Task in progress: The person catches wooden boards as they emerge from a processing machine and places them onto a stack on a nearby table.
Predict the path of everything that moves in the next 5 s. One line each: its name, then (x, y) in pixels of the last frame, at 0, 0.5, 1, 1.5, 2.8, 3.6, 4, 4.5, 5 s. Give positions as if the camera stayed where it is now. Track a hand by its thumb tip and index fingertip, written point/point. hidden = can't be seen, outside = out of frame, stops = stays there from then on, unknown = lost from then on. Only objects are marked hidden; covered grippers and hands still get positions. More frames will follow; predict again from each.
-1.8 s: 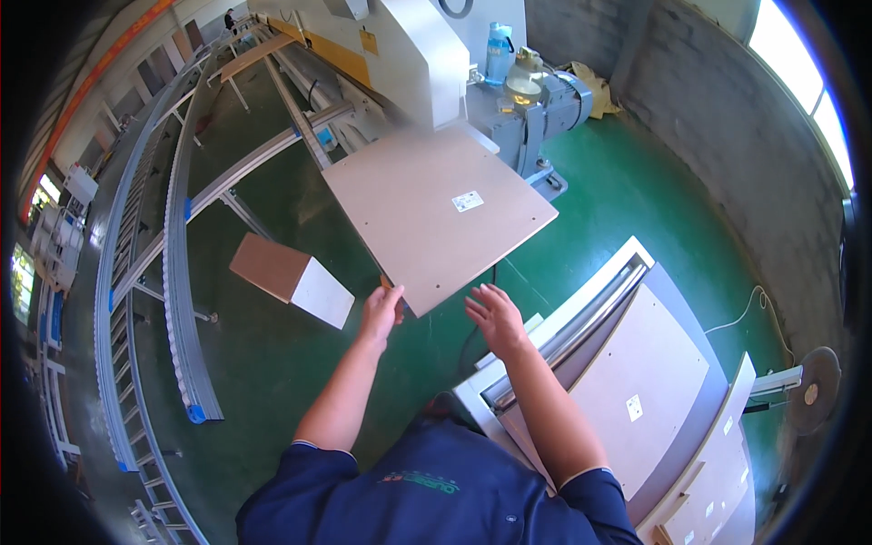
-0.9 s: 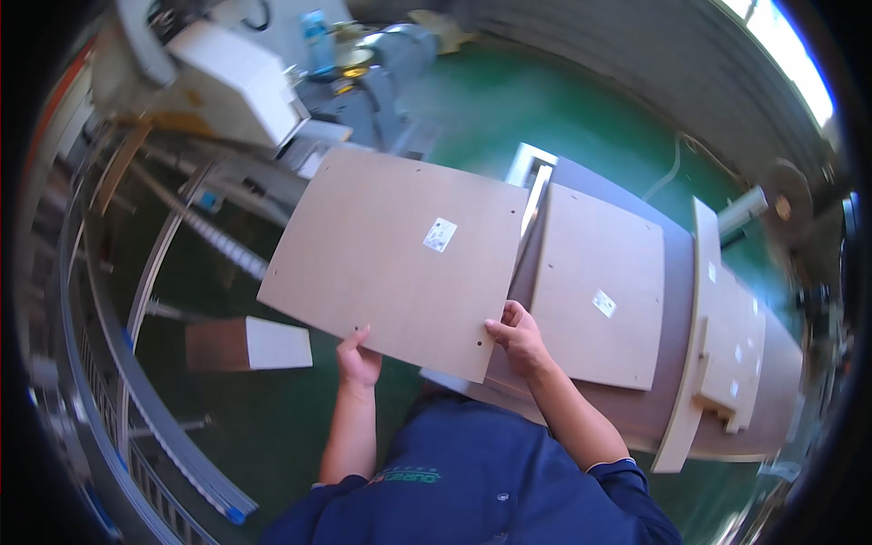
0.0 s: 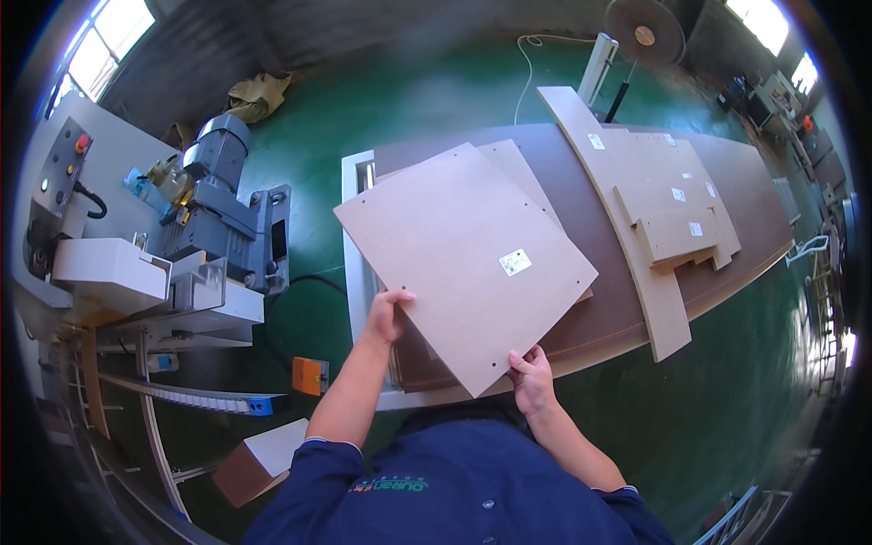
small square wooden board: (466, 259) (474, 250) (479, 244) (479, 238) (465, 251) (484, 243) (456, 254) stops
medium rectangular wooden board: (93, 375) (93, 375) (93, 375) (93, 375) (93, 375) (93, 375) (93, 375) (232, 411) (264, 406)
left hand: (405, 298)/(414, 280) (400, 275)/(386, 270) (421, 272)/(396, 252) (427, 274)/(415, 263) (417, 336)/(410, 327) (394, 369)/(394, 357) (276, 539)/(288, 532) (244, 507)/(256, 503) (257, 524)/(265, 515)
right hand: (512, 351)/(517, 341) (561, 292)/(572, 280) (559, 271)/(584, 250) (572, 262)/(587, 246) (565, 272)/(571, 265) (573, 255)/(585, 243) (394, 301)/(388, 283) (285, 323)/(282, 330) (348, 366)/(348, 358)

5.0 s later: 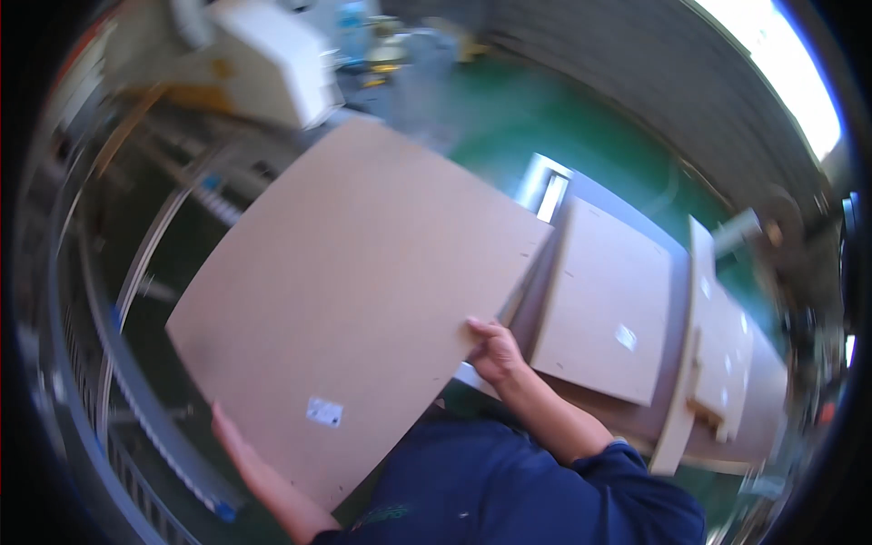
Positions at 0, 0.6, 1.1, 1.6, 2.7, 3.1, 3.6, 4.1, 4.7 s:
medium rectangular wooden board: (354, 300) (521, 306) (681, 405) (711, 500) (749, 467) (755, 445) (761, 416) stops
left hand: (214, 395)/(227, 390) (320, 321)/(340, 318) (613, 289)/(606, 291) (725, 409)/(713, 402) (744, 421)/(731, 422) (747, 419)/(737, 418) (706, 494)/(702, 490) (645, 531)/(636, 529) outside
right hand: (471, 324)/(471, 315) (618, 412)/(618, 391) (662, 513)/(666, 499) outside (733, 513)/(733, 507) (742, 492)/(742, 485) (731, 485)/(727, 484) (691, 491)/(686, 492) (580, 525)/(572, 528)

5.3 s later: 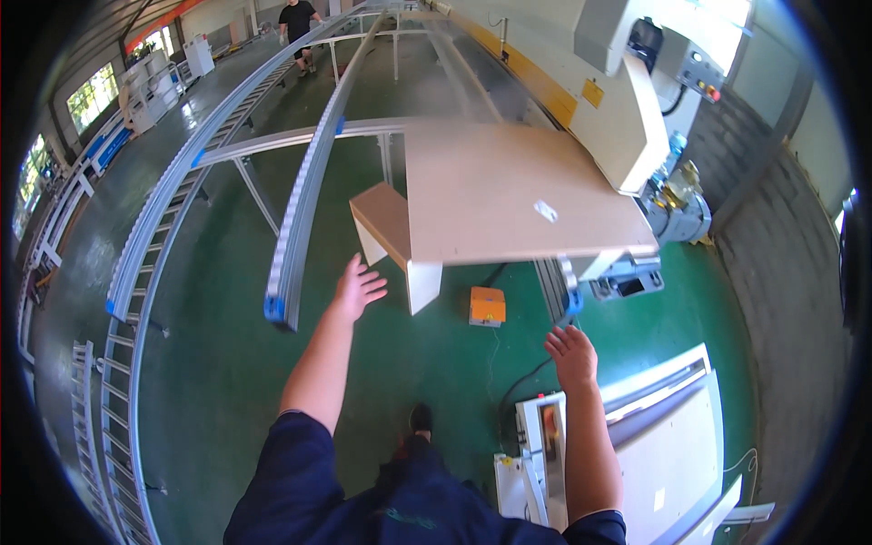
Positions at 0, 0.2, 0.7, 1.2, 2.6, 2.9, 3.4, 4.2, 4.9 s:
medium rectangular wooden board: (518, 191) (508, 199) (525, 267) (585, 319) hidden hidden hidden hidden hidden
left hand: (357, 255)/(366, 267) (393, 202)/(402, 217) (412, 259)/(417, 263) (366, 270)/(373, 276) outside unknown
right hand: (575, 331)/(562, 326) (565, 304)/(553, 303) (632, 341)/(620, 330) (605, 411)/(606, 400) unknown

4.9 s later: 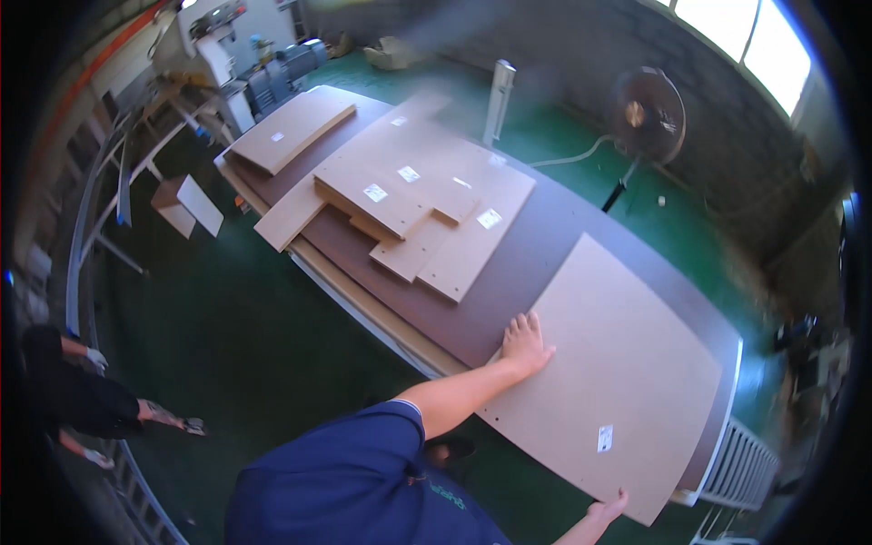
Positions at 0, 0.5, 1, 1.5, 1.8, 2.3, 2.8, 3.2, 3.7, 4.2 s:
medium rectangular wooden board: (613, 375) (388, 225) stops
left hand: (548, 343)/(528, 311) (365, 369)/(368, 365) (253, 313)/(257, 316) (223, 383)/(227, 387) (199, 319)/(200, 324) (172, 226)/(175, 229) (168, 238)/(171, 242) (155, 190)/(159, 194) (144, 160)/(150, 166) (149, 155)/(156, 153)
right hand: (626, 486)/(622, 476) (513, 462)/(507, 464) (304, 302)/(307, 305) (199, 237)/(201, 240) (194, 228)/(198, 230) (184, 193)/(186, 196) (181, 157)/(181, 160) (183, 146)/(182, 148) (176, 145)/(176, 147) (172, 148)/(175, 151)

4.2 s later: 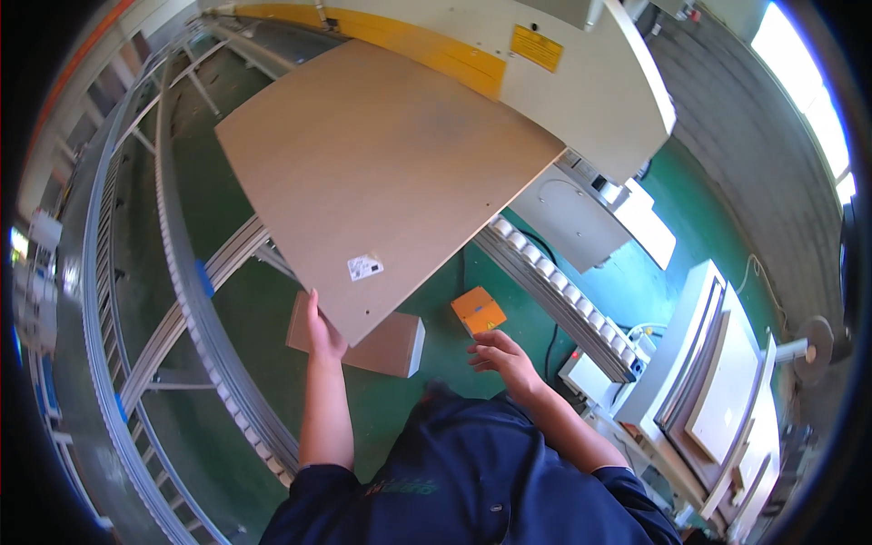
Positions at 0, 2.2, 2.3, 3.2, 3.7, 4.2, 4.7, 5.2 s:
large wooden panel: (381, 170) (632, 444) (632, 438) (723, 469) (702, 478) (700, 500) (708, 508) (713, 528)
left hand: (311, 290)/(331, 275) (422, 333)/(411, 330) (412, 316)/(398, 308) (623, 382)/(580, 361) (564, 311)/(530, 308) (627, 310)/(600, 302) (691, 303)/(669, 300) (746, 369)/(730, 361)
right hand: (483, 346)/(475, 338) (652, 490)/(643, 483) (655, 490)/(645, 482) (702, 493)/(687, 499) (688, 527)/(674, 530) outside outside outside

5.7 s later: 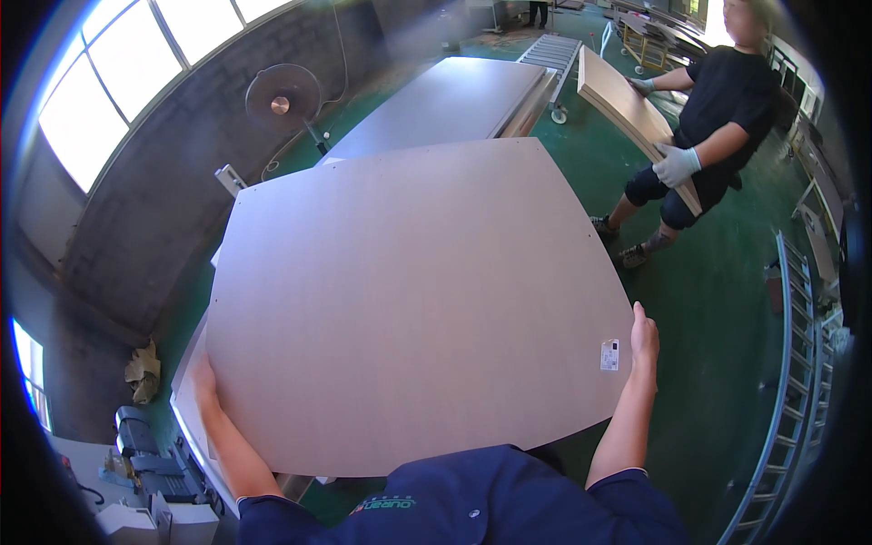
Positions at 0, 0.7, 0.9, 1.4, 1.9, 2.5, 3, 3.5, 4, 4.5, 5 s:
large wooden panel: (416, 302) (451, 160) (454, 142) (455, 118) (469, 112) (512, 117) (517, 128) (508, 126) (478, 134) (445, 138) (445, 138)
left hand: (206, 349)/(212, 360) (255, 232)/(257, 252) (264, 217)/(264, 239) (308, 166)/(306, 189) (347, 163)/(352, 183) (473, 191)/(484, 200) (517, 213)/(515, 226) (526, 232)/(530, 243) (505, 255)/(511, 263) (419, 320)/(418, 319) (299, 347)/(289, 362)
right hand: (641, 304)/(630, 318) (598, 155)/(600, 176) (583, 134)/(588, 154) (567, 143)/(579, 140) (568, 144)/(574, 145) (586, 180)/(582, 182) (597, 181)/(591, 183) (569, 179)/(565, 178) (564, 188)/(560, 192) (500, 239)/(498, 239) (385, 250)/(387, 230)

